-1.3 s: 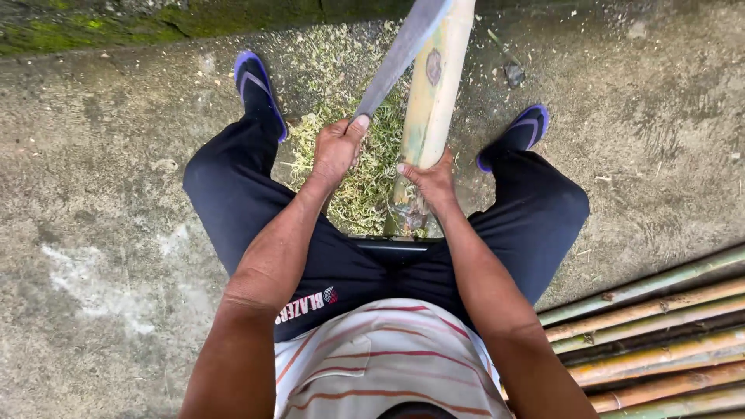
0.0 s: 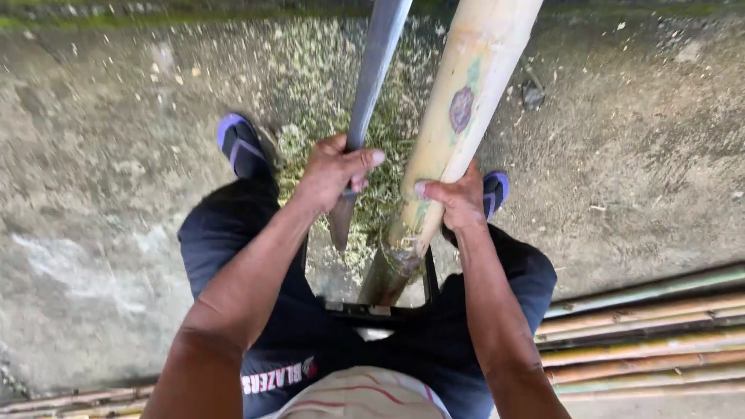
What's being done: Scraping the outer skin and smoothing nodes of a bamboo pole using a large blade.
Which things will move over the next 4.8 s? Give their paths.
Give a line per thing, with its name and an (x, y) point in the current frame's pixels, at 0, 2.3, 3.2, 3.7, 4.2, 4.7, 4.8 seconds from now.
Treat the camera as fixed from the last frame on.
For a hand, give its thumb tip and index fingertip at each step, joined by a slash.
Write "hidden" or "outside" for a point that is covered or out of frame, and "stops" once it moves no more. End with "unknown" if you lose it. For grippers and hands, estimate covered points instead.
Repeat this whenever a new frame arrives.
machete with wooden handle: (365, 99) (420, 123) (403, 163) (398, 170) (393, 193) (392, 189) (394, 201)
thick scraped bamboo pole: (452, 140) (427, 272) stops
left hand: (380, 160)/(368, 164) (412, 136)/(376, 135) (394, 158)/(360, 157) (386, 175)/(356, 165) (377, 193)/(348, 183) (383, 205)/(353, 192) (380, 218)/(353, 207)
right hand: (418, 188)/(443, 146) (516, 153)/(531, 136) (497, 170)/(515, 153) (488, 177)/(514, 168) (474, 196)/(495, 184) (478, 200)/(495, 190) (476, 216)/(496, 205)

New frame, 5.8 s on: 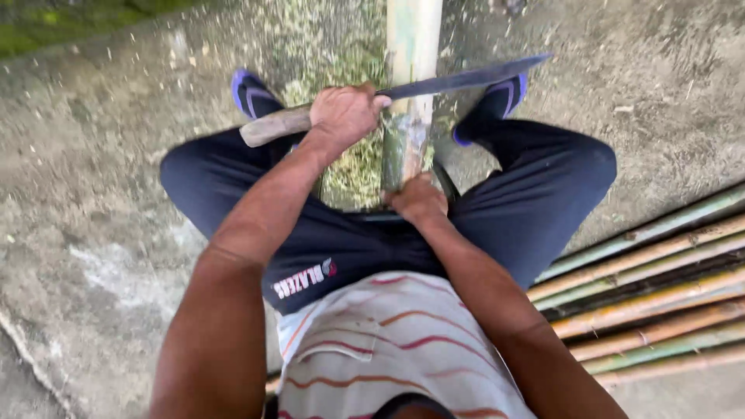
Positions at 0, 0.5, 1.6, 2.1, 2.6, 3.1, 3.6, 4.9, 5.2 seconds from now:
machete with wooden handle: (402, 92) (399, 57) (407, 65) (401, 107) (401, 113) (391, 63) (402, 73) (385, 68) (397, 79)
thick scraped bamboo pole: (411, 76) (412, 95) (405, 90) (397, 90) (399, 90) (403, 96) (412, 93) (410, 110) (411, 108)
left hand: (392, 93)/(372, 90) (389, 77)/(368, 84) (388, 76)/(371, 84) (380, 110)/(363, 109) (375, 119)/(365, 117) (376, 92)/(369, 91) (378, 87)/(364, 88) (380, 96)/(373, 99) (385, 104)/(372, 102)
right hand: (382, 193)/(432, 178) (379, 198)/(429, 182) (383, 200)/(417, 188) (380, 203)/(426, 187) (379, 198)/(429, 181) (377, 196)/(427, 181) (379, 200)/(427, 177) (378, 205)/(427, 187) (380, 202)/(428, 186)

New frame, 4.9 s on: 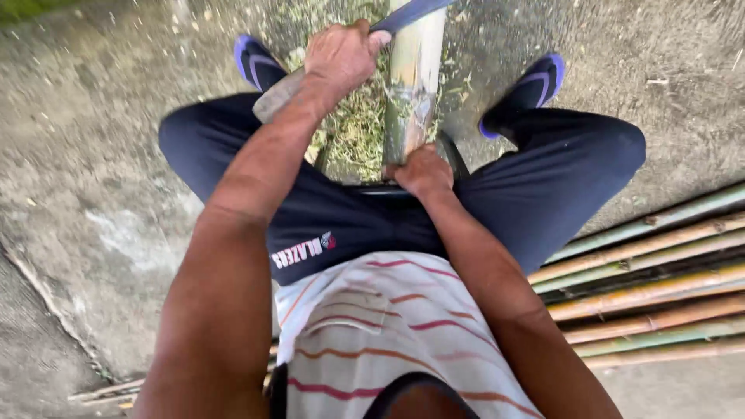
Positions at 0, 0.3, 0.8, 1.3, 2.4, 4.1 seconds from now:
machete with wooden handle: (390, 24) (404, 36) (399, 22) (406, 40) (411, 48) outside
thick scraped bamboo pole: (414, 72) (419, 68) (421, 59) (426, 47) (429, 12) outside
left hand: (384, 56)/(378, 60) (389, 65)/(375, 64) (382, 41)/(367, 43) (388, 50)/(366, 48) (385, 58)/(371, 61) outside
right hand: (384, 174)/(434, 155) (386, 172)/(436, 154) (387, 173)/(438, 153) (388, 167)/(437, 149) (387, 165)/(434, 149) outside

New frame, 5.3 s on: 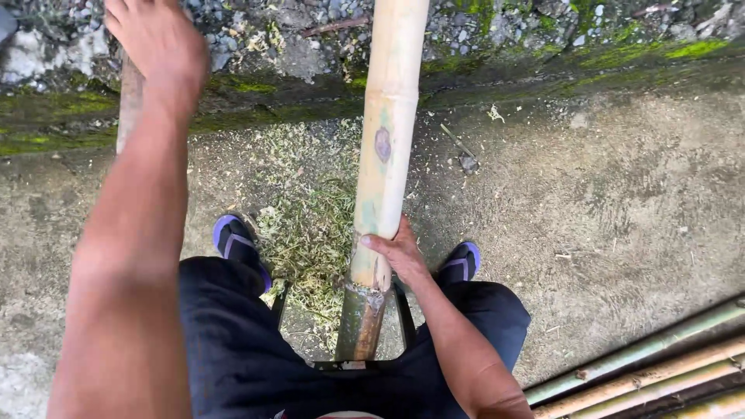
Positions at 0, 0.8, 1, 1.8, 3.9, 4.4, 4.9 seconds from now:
thick scraped bamboo pole: (383, 157) (376, 172) (378, 169) (392, 140) (386, 37) (372, 51) (377, 46)
right hand: (364, 237)/(382, 209) (368, 231)/(383, 202) (367, 230)/(379, 203) (376, 204)/(380, 179) unknown

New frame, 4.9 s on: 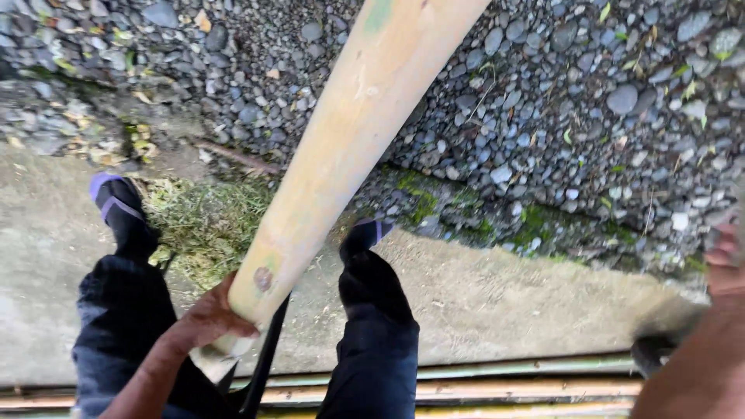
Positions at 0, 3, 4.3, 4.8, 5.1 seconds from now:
thick scraped bamboo pole: (338, 151) (272, 238) stops
grey patterned cloth: hidden hidden (280, 166) (270, 173) (263, 177)

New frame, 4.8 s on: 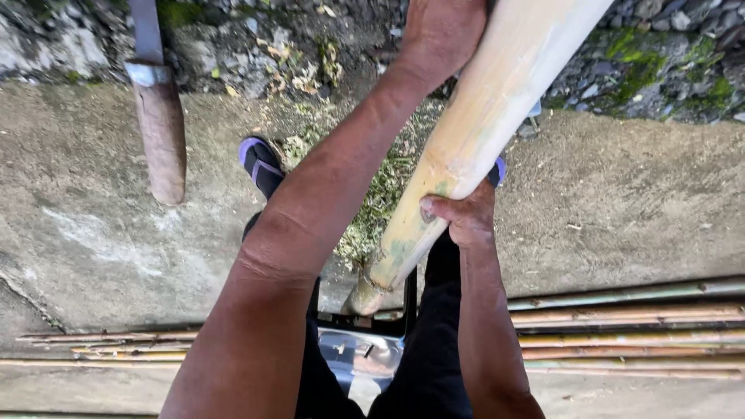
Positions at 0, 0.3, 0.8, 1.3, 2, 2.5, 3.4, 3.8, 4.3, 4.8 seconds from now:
thick scraped bamboo pole: (468, 145) (465, 144) (470, 155) (491, 160) (464, 178) (469, 168) (481, 161) (472, 173) (462, 188) (466, 190)
right hand: (428, 205)/(445, 157) (431, 206)/(441, 161) (430, 218)/(441, 171) (439, 224)/(455, 189) (413, 239)/(441, 204) (414, 248)/(437, 208) (445, 215)/(476, 168) (423, 259)/(436, 213) (426, 255)/(434, 218) (434, 249)/(441, 210)

